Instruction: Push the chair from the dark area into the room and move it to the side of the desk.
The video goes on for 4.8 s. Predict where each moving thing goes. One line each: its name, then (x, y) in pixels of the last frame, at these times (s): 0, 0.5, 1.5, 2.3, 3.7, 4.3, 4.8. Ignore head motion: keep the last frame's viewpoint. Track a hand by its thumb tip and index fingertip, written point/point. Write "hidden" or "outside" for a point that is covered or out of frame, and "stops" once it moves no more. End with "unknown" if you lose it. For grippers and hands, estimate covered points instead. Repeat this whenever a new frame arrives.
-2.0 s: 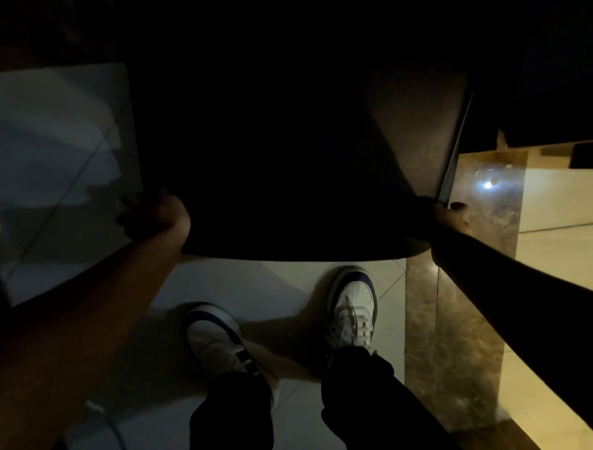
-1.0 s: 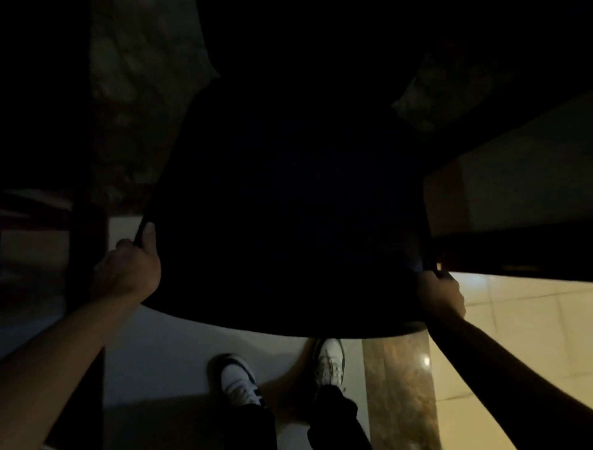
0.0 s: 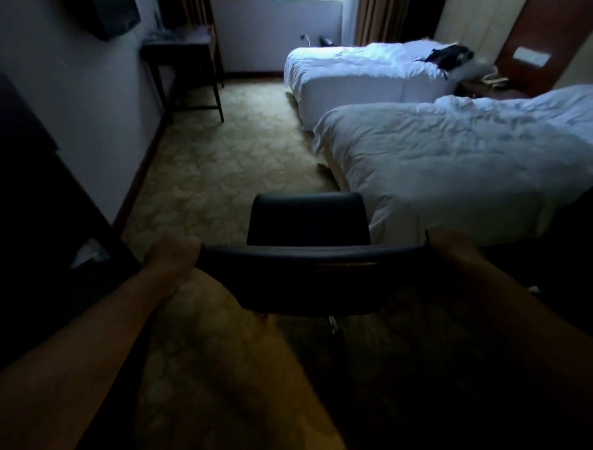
black office chair: (310, 264) (333, 180) (334, 104) (305, 63) (258, 32) (246, 25) (247, 21)
left hand: (189, 242)/(184, 251) (278, 134)/(272, 143) (281, 87)/(276, 102) (271, 60)/(271, 62) (237, 22)/(235, 25) (226, 14)/(225, 21) (233, 13)/(232, 18)
right hand: (430, 227)/(435, 232) (422, 151)/(420, 153) (378, 80)/(377, 85) (329, 46)/(333, 47) (270, 20)/(272, 24) (256, 16)/(257, 21) (262, 13)/(262, 16)

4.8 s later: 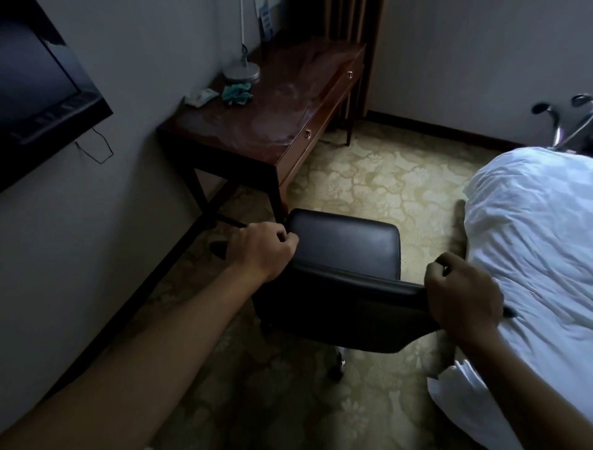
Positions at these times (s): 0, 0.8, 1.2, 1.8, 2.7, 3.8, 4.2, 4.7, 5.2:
black office chair: (338, 292) (457, 207) (441, 161) (479, 124) (479, 96) (405, 60) (366, 53) (365, 54) (310, 179)
left hand: (293, 233)/(281, 249) (438, 179)/(426, 202) (503, 141)/(470, 159) (499, 120)/(490, 140) (481, 107)/(488, 117) (379, 61)/(388, 67) (337, 50)/(345, 57) (334, 49)/(339, 58) (355, 30)/(360, 37)
right hand: (438, 267)/(435, 278) (510, 167)/(514, 178) (521, 123)/(510, 135) (502, 109)/(507, 117) (490, 86)/(503, 88) (392, 41)/(397, 46) (350, 31)/(356, 35) (348, 28)/(353, 32) (360, 17)/(369, 21)

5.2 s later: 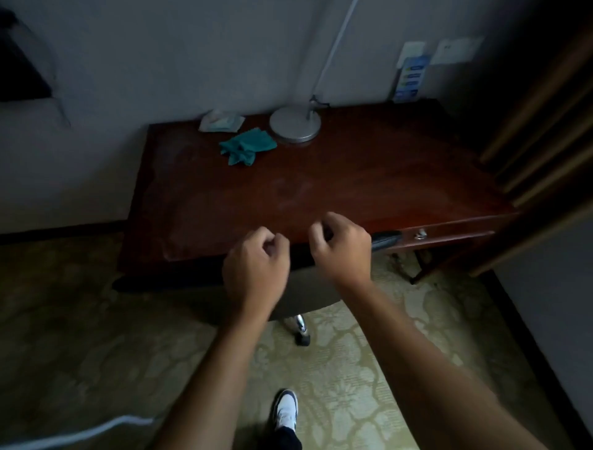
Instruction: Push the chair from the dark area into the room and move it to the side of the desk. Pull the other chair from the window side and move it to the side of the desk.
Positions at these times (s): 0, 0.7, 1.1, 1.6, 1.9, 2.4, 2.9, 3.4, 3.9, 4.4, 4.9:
left hand: (278, 234)/(276, 251) outside outside unknown
right hand: (318, 220)/(325, 240) outside outside unknown

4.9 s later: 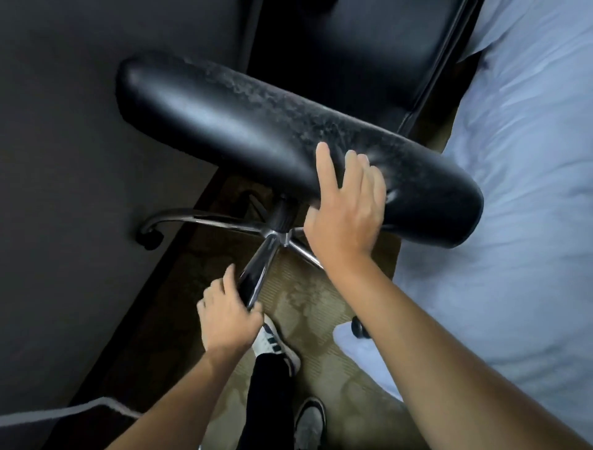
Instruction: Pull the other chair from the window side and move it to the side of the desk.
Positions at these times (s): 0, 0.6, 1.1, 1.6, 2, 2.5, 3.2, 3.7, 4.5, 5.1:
black office chair with worn seat: (306, 144) (302, 173) (273, 195) (245, 268) hidden hidden (405, 388) (455, 378) hidden hidden
left hand: (259, 303)/(229, 267) (245, 209)/(237, 166) (189, 267)/(190, 223) (148, 376)/(148, 310) outside/(121, 349) unknown
right hand: (333, 204)/(332, 147) (306, 264)/(313, 212) (244, 342)/(257, 273) outside/(202, 378) outside/(199, 368) unknown

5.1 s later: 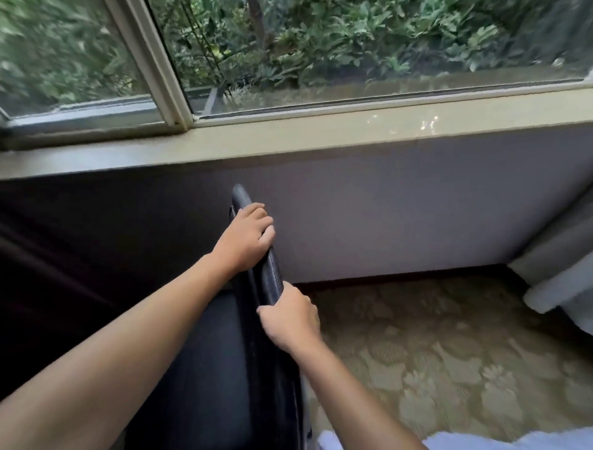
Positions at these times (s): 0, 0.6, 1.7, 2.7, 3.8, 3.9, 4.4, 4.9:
black office chair with worn seat: (246, 357) (121, 422) (153, 381) (208, 305) (163, 333) (152, 349) (120, 424) outside
left hand: (267, 227)/(263, 241) (170, 330)/(169, 290) (188, 313)/(161, 314) (189, 246)/(189, 249) (102, 328)/(125, 345) (91, 355)/(115, 372) outside outside
right hand: (265, 307)/(270, 294) (171, 328)/(172, 321) (136, 293)/(131, 299) (177, 240)/(171, 248) (75, 276)/(82, 285) (69, 296)/(79, 302) (57, 364)/(76, 357) (44, 382)/(71, 371)

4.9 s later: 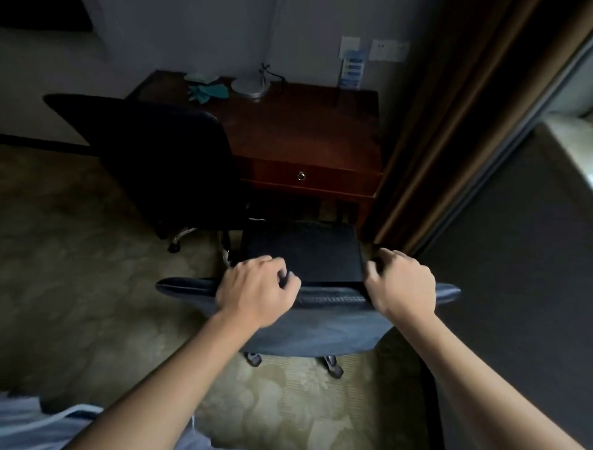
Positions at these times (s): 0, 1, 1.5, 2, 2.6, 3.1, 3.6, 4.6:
black office chair with worn seat: (310, 302) (304, 295) (300, 315) (310, 278) (295, 257) (299, 215) (293, 186) (302, 147)
left hand: (291, 275)/(279, 281) (285, 270)/(267, 281) (258, 276)/(247, 290) (278, 241)/(267, 256) (263, 219)/(253, 233) (280, 176)/(272, 186) (273, 142)/(265, 152) (277, 94)/(271, 107)
right hand: (373, 259)/(379, 273) (372, 266)/(378, 281) (350, 295)/(356, 311) (366, 246)/(372, 260) (346, 227)/(349, 241) (356, 176)/(356, 186) (342, 148)/(341, 157) (340, 101)/(341, 107)

